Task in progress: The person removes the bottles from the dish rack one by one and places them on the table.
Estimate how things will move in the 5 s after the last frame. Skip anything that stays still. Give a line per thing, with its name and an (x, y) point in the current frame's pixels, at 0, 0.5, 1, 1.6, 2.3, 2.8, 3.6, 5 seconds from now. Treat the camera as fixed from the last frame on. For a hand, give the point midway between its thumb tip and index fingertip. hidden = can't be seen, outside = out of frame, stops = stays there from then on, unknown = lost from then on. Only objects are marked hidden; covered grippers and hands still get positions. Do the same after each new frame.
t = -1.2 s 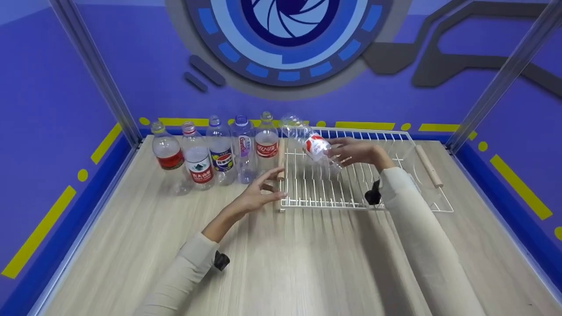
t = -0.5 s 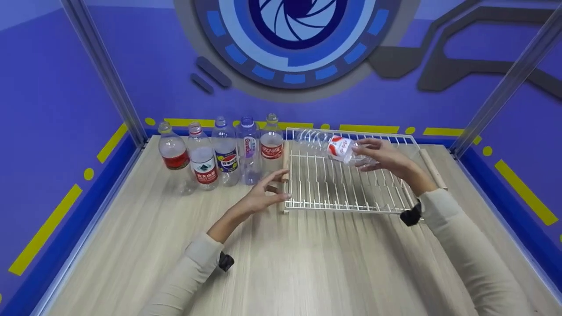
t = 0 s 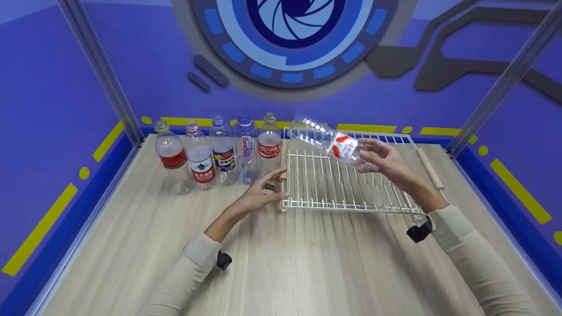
clear plastic bottle with white and red label: (332, 142) (319, 160) (313, 172) (315, 177) (308, 173) (278, 169) (225, 150) (141, 167)
left hand: (289, 185) (287, 181) (283, 173) (285, 180) (276, 181) (250, 182) (216, 184) (165, 188)
right hand: (359, 152) (351, 163) (346, 172) (349, 178) (370, 174) (418, 167) (440, 172) (438, 177)

